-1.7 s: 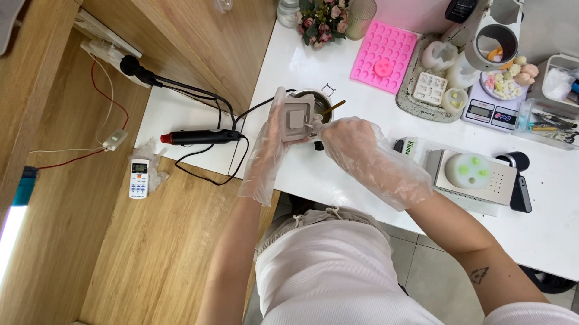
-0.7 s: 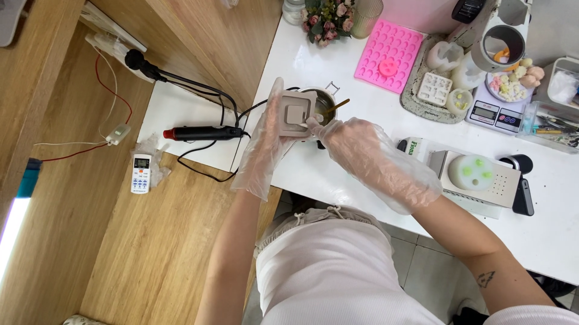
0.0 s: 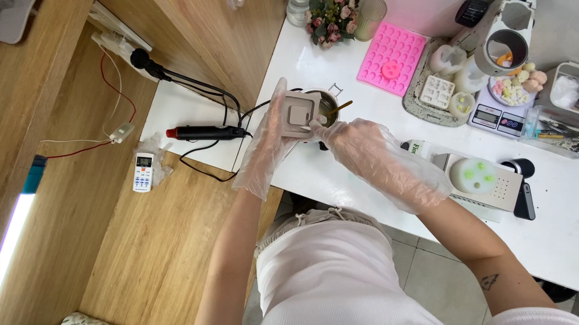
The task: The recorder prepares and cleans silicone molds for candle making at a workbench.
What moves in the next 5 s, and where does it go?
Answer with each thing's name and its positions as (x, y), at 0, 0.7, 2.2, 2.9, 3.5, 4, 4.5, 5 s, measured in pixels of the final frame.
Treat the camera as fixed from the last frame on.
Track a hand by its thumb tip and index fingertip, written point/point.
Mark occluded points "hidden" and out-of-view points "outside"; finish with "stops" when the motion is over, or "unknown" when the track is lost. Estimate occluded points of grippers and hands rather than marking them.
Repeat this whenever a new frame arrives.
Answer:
gray square silicone mold: (299, 115) (298, 114) (300, 120) (305, 124) stops
small white-bladed scraper with yellow handle: (313, 129) (308, 132) (299, 142) (302, 125) (311, 125) (314, 117) (319, 121) (315, 125)
left hand: (278, 90)/(283, 83) (277, 92)/(285, 82) (272, 101)/(287, 100) (283, 92)/(318, 94) (297, 94)/(316, 94) (302, 92)/(327, 103) (306, 95)/(330, 112) (300, 92)/(330, 109)
right hand: (337, 136)/(318, 117) (343, 145)/(312, 122) (308, 153)/(303, 136) (313, 141)/(304, 122) (339, 132)/(313, 116) (335, 127)/(316, 112) (338, 127)/(323, 117) (333, 131)/(317, 120)

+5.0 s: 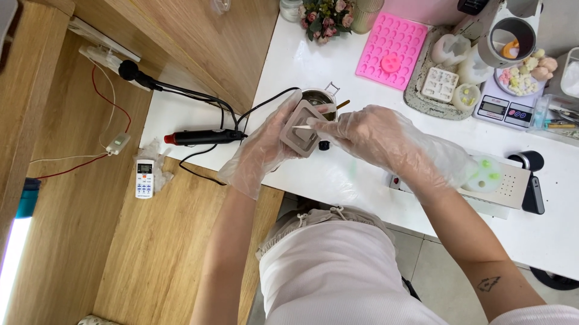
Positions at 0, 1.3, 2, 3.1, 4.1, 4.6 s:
gray square silicone mold: (303, 129) (293, 119) (297, 121) (291, 118) (284, 115) (284, 115)
small white-bladed scraper with yellow handle: (309, 127) (298, 116) (298, 116) (293, 132) (287, 135) (288, 132)
left hand: (292, 94)/(325, 109) (270, 92)/(281, 80) (271, 93)/(292, 80) (265, 90)/(279, 75) (246, 86)/(290, 69) (244, 87)/(289, 70)
right hand: (328, 133)/(311, 123) (317, 133)/(308, 100) (322, 135)/(310, 112) (312, 142)/(311, 137) (300, 150)/(294, 133) (306, 148)/(294, 124)

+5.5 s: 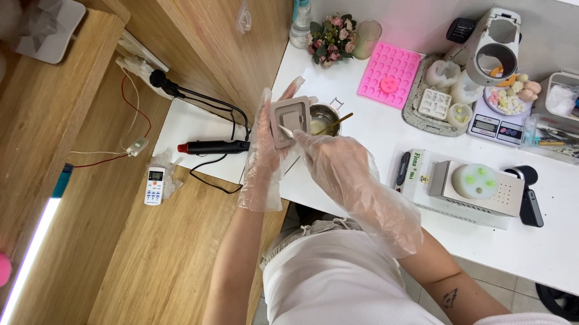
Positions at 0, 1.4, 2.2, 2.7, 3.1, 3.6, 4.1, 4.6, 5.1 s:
small white-bladed scraper with yellow handle: (293, 136) (297, 132) (296, 138) (292, 135) (285, 132) (298, 125) (293, 132) (289, 130) (295, 146)
left hand: (262, 94)/(293, 82) (269, 107)/(299, 103) (275, 99)/(302, 84) (278, 95)/(303, 87) (273, 101)/(297, 93) (284, 96)/(310, 96) (287, 93)/(314, 102) (272, 114)/(293, 113) (268, 112)/(295, 108)
right hand: (304, 147)/(299, 131) (315, 143)/(308, 130) (307, 149)/(305, 137) (312, 149)/(300, 129) (312, 153)/(293, 129) (325, 140)/(309, 119) (319, 157)/(303, 128) (306, 144)/(298, 127) (315, 155)/(308, 145)

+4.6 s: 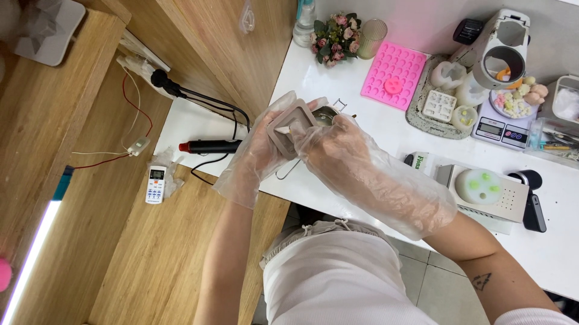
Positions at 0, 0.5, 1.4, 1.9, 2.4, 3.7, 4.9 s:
gray square silicone mold: (292, 129) (289, 132) (290, 131) (296, 126) (295, 128) (296, 129) (307, 124)
small white-bladed scraper with yellow handle: (291, 131) (297, 147) (295, 150) (294, 139) (294, 140) (303, 152) (321, 140)
left hand: (274, 114)/(294, 113) (270, 112)/(298, 108) (273, 116)/(296, 110) (279, 111)/(295, 106) (279, 115)/(296, 111) (282, 110)/(298, 104) (301, 104)/(314, 91)
right hand: (308, 146)/(301, 128) (317, 156)/(311, 146) (307, 164)/(301, 148) (302, 149)/(300, 138) (303, 149)/(301, 142) (311, 158)/(311, 152) (324, 150)/(326, 140)

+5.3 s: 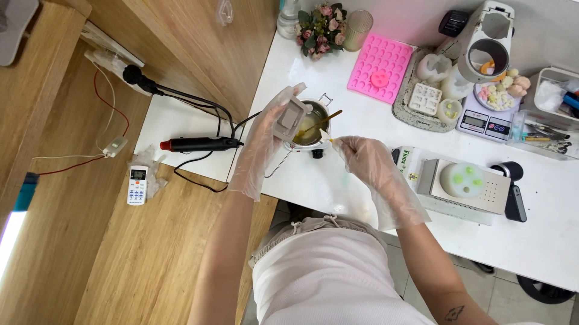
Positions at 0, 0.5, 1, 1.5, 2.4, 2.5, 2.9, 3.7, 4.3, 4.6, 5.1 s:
gray square silicone mold: (289, 118) (288, 125) (287, 122) (301, 125) (302, 120) stops
small white-bladed scraper with yellow handle: (330, 139) (333, 149) (315, 142) (307, 140) (311, 138) (313, 135) (310, 137) stops
left hand: (287, 101)/(291, 90) (284, 109)/(290, 101) (280, 101)/(282, 94) (295, 109)/(303, 103) (302, 100)/(304, 93) (301, 100)/(304, 93) (302, 97)/(307, 90) (304, 106)/(313, 103) (302, 106)/(306, 101) (302, 105)/(304, 102) (303, 103)/(305, 97)
right hand: (336, 144)/(339, 144) (336, 152)/(342, 153) (324, 148)/(321, 139) (316, 147)/(310, 137) (321, 148)/(315, 137) (321, 145)/(318, 135) (317, 145)/(315, 139) (319, 146)/(317, 135) (316, 146)/(316, 136) (316, 148)/(314, 136) (317, 147)/(313, 133)

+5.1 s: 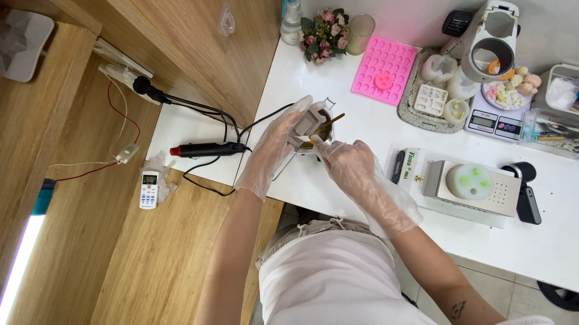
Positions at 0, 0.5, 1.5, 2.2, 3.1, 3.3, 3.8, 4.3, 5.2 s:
gray square silicone mold: (306, 125) (307, 124) (307, 125) (314, 119) (327, 110) (326, 110) (326, 111) (323, 114) (321, 112)
small white-bladed scraper with yellow handle: (310, 140) (314, 138) (313, 137) (318, 133) (323, 130) (324, 130) (327, 124) (323, 133) (325, 133)
left hand: (303, 108)/(307, 101) (303, 108)/(310, 101) (305, 107)/(310, 103) (316, 106)/(326, 103) (326, 97)/(336, 100) (327, 98)/(337, 102) (327, 104)/(335, 104) (323, 100)/(335, 101) (318, 93)/(338, 99)
right hand: (320, 150)/(315, 136) (324, 147)/(319, 134) (335, 150)/(317, 132) (335, 145)/(321, 128) (331, 138)/(330, 135) (329, 137)/(329, 136) (337, 132)/(331, 121) (327, 139)/(326, 135) (340, 146)/(326, 131)

